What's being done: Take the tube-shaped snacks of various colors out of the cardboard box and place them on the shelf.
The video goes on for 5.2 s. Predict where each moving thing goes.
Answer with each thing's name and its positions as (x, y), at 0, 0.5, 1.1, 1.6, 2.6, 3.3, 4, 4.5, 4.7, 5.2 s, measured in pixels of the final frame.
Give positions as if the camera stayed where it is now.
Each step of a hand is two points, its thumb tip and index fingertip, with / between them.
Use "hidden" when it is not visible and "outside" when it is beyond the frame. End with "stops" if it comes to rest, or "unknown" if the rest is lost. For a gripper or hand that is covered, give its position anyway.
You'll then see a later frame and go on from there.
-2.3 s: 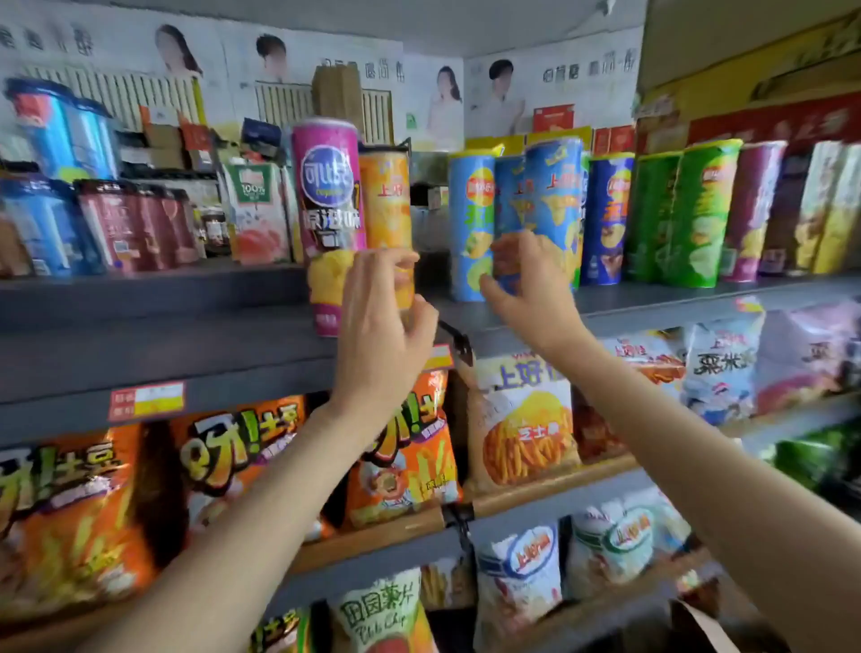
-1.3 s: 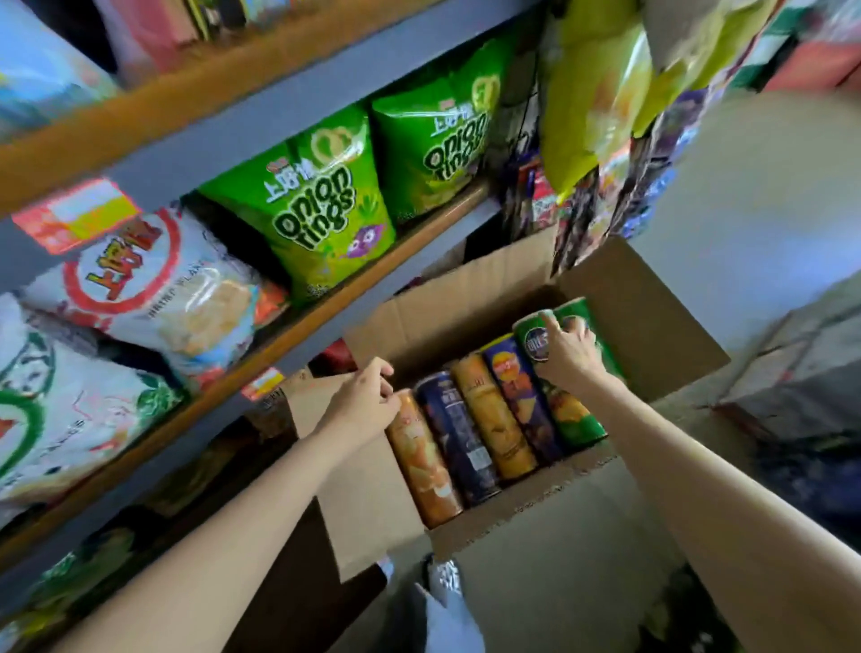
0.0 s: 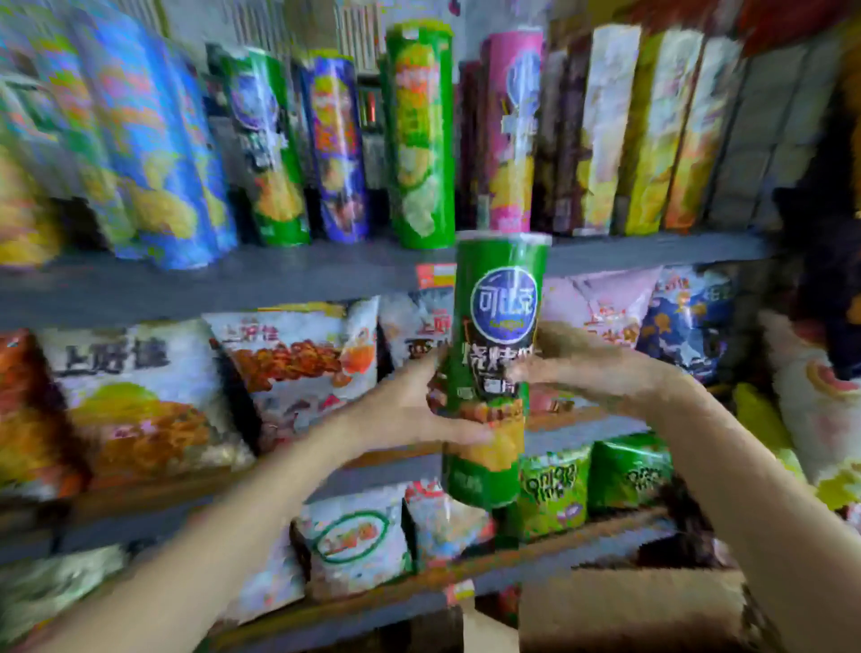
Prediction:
green Copico chip can: (492, 370) (238, 136) (246, 144) stops
green Copico chip can: outside outside outside outside outside outside (573, 651) (113, 505) outside outside
green Copico chip can: outside outside outside outside outside outside (644, 630) (224, 496) outside outside
left hand: (488, 438)/(489, 367) (177, 195)/(160, 148) (145, 288)/(144, 250) (589, 567)/(593, 531) outside/(650, 648) outside outside/(576, 632) (170, 576)/(189, 452) outside outside
right hand: (491, 374)/(475, 346) (171, 222)/(243, 152) (278, 234)/(321, 185) (735, 532)/(721, 527) outside/(747, 613) outside (617, 617)/(631, 556) (249, 435)/(287, 375) outside/(8, 109) outside/(9, 134)

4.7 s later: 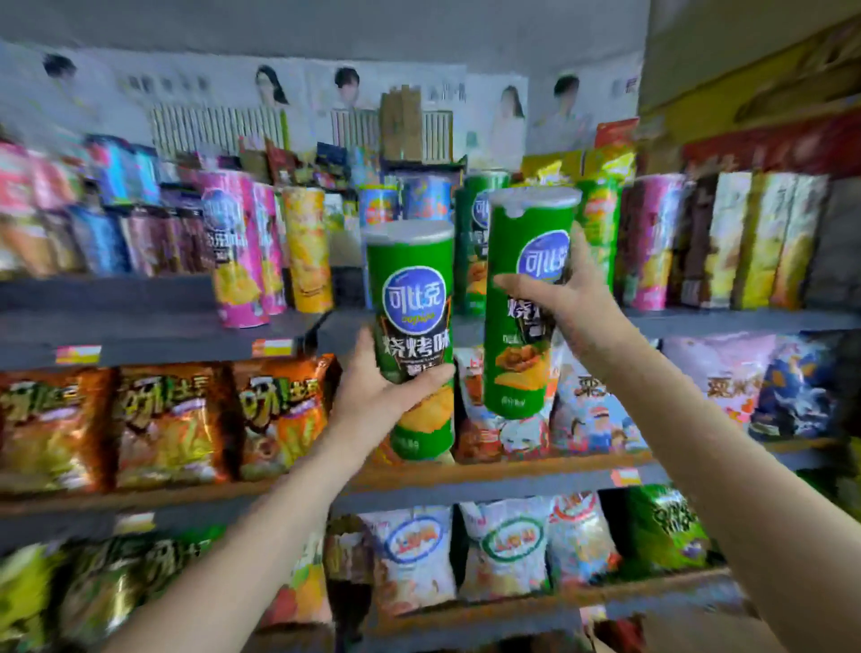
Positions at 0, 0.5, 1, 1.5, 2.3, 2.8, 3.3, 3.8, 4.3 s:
green Copico chip can: (416, 341) (333, 282) (378, 266) (288, 239) (68, 254) (108, 258) (160, 258) (166, 253) (166, 253)
green Copico chip can: (526, 303) (430, 300) (475, 265) (358, 239) (120, 241) (178, 251) (200, 247) stops
left hand: (460, 375)/(412, 327) (373, 292)/(330, 265) (420, 269)/(378, 249) (324, 233)/(281, 209) (85, 241)/(55, 233) (126, 283)/(111, 255) (172, 287)/(159, 261) (307, 359)/(311, 328) (679, 621)/(691, 591)
right hand: (493, 301)/(522, 249) (400, 280)/(429, 246) (457, 230)/(486, 213) (327, 201)/(366, 201) (111, 214)/(148, 148) (186, 217)/(192, 175) (183, 164)/(165, 127) (399, 288)/(417, 284) outside/(795, 652)

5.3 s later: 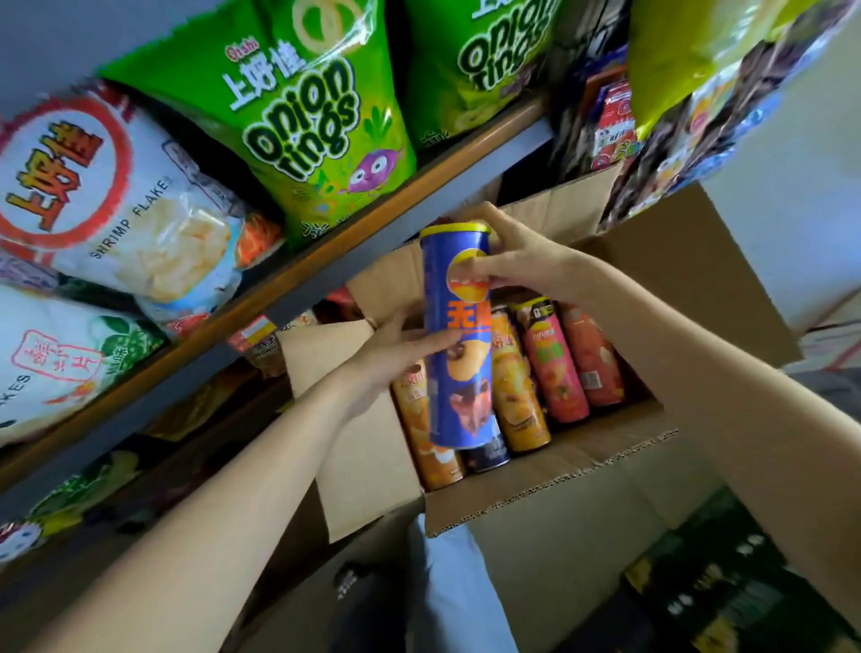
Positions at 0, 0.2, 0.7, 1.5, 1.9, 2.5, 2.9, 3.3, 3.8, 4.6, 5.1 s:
blue Lay's can with yellow lid: (459, 337) (379, 365) (270, 440) hidden hidden hidden hidden hidden hidden hidden hidden
left hand: (464, 341)/(446, 311) (409, 357)/(396, 340) (299, 420)/(289, 405) unknown
right hand: (452, 275)/(452, 232) (412, 257)/(411, 254) (387, 376)/(407, 335) unknown

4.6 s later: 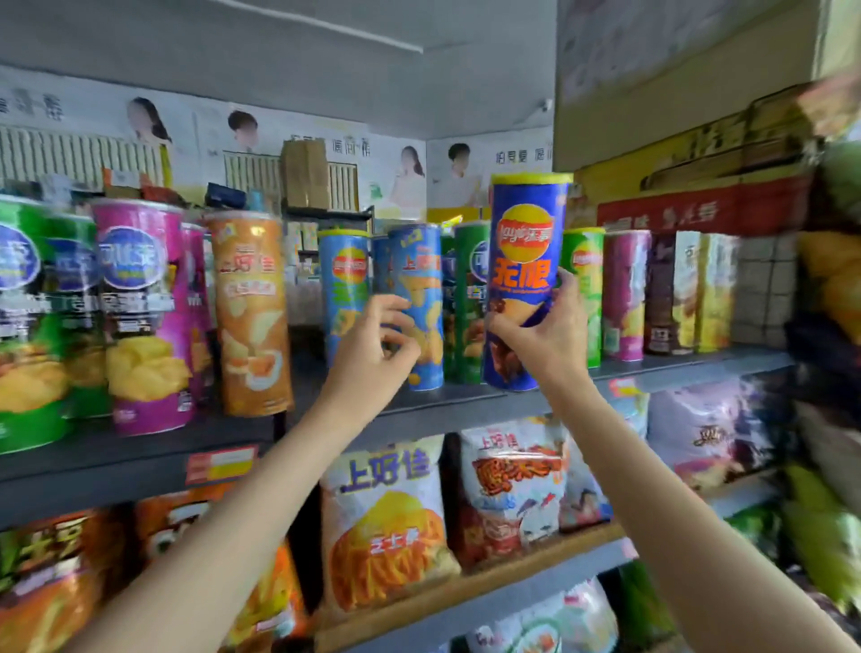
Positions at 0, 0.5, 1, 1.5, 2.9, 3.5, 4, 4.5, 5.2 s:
blue Lay's can with yellow lid: (522, 281) (540, 300) (531, 304) stops
navy Oishi chip can: outside outside outside outside outside outside outside (570, 497) (51, 336)
yellow Oishi chip can: outside outside outside outside outside outside outside (665, 469) (321, 296)
left hand: (407, 342)/(408, 308) (488, 343)/(479, 318) (617, 502)/(607, 481) outside outside outside outside (552, 443)/(535, 455) (76, 288)/(4, 271)
right hand: (477, 315)/(535, 276) (530, 324)/(550, 295) (649, 415)/(648, 383) outside outside outside outside (625, 454)/(575, 441) (276, 288)/(325, 257)

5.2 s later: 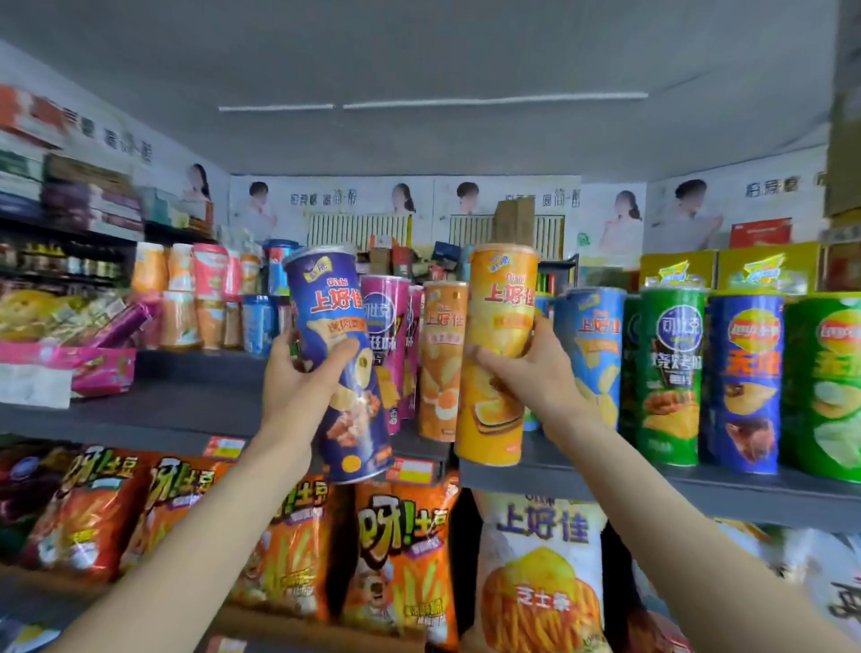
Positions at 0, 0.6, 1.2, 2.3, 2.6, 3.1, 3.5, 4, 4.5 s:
navy Oishi chip can: (339, 365) (224, 344) (208, 337) (246, 329) (273, 347) (281, 345) stops
yellow Oishi chip can: (496, 354) (398, 337) (327, 339) (399, 330) (392, 335) (430, 333) (464, 367) (450, 362) (445, 363)
left hand: (354, 337)/(325, 324) (255, 333)/(231, 304) (227, 327)/(216, 309) (258, 315)/(245, 307) (276, 339)/(274, 321) (263, 314)/(252, 297) (369, 358)/(369, 333) (391, 376)/(392, 356) (439, 469)/(448, 438)
right hand: (465, 345)/(506, 321) (373, 322)/(418, 310) (295, 330)/(346, 311) (361, 323)/(414, 301) (347, 328)/(405, 305) (385, 327)/(439, 307) (425, 358)/(472, 341) (416, 355)/(472, 340) (535, 456)/(567, 429)

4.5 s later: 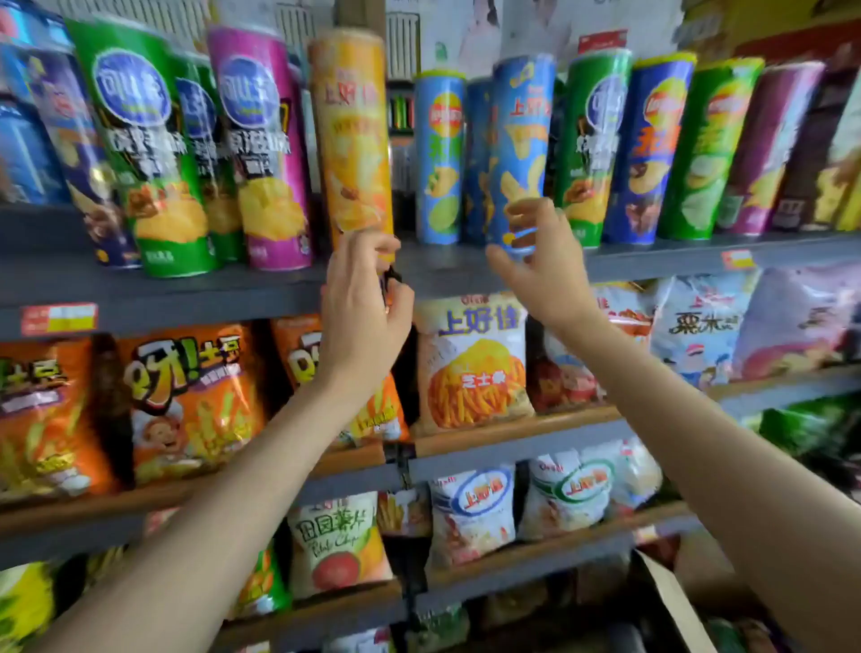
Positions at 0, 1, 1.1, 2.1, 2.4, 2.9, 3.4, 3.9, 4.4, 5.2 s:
green Copico chip can: hidden outside outside (755, 616) (727, 613) (740, 601) (743, 501) (663, 351) (662, 172) outside
pink Lay's chip can: hidden outside outside outside outside (791, 611) outside outside (840, 163) (171, 66)
left hand: (388, 281)/(391, 245) (727, 591)/(724, 574) (714, 594)/(712, 578) (779, 616)/(739, 602) (760, 608)/(711, 604) (762, 600)/(721, 586) (706, 496)/(710, 481) (618, 328)/(593, 304) (653, 178)/(582, 159) (31, 109)/outside
right hand: (483, 251)/(508, 220) (774, 641)/(757, 612) (741, 649)/(727, 615) (762, 580)/(761, 592) outside/(751, 615) (755, 601)/(753, 589) (766, 409)/(779, 391) (626, 258)/(621, 243) (666, 139)/(684, 132) (178, 37)/(246, 37)

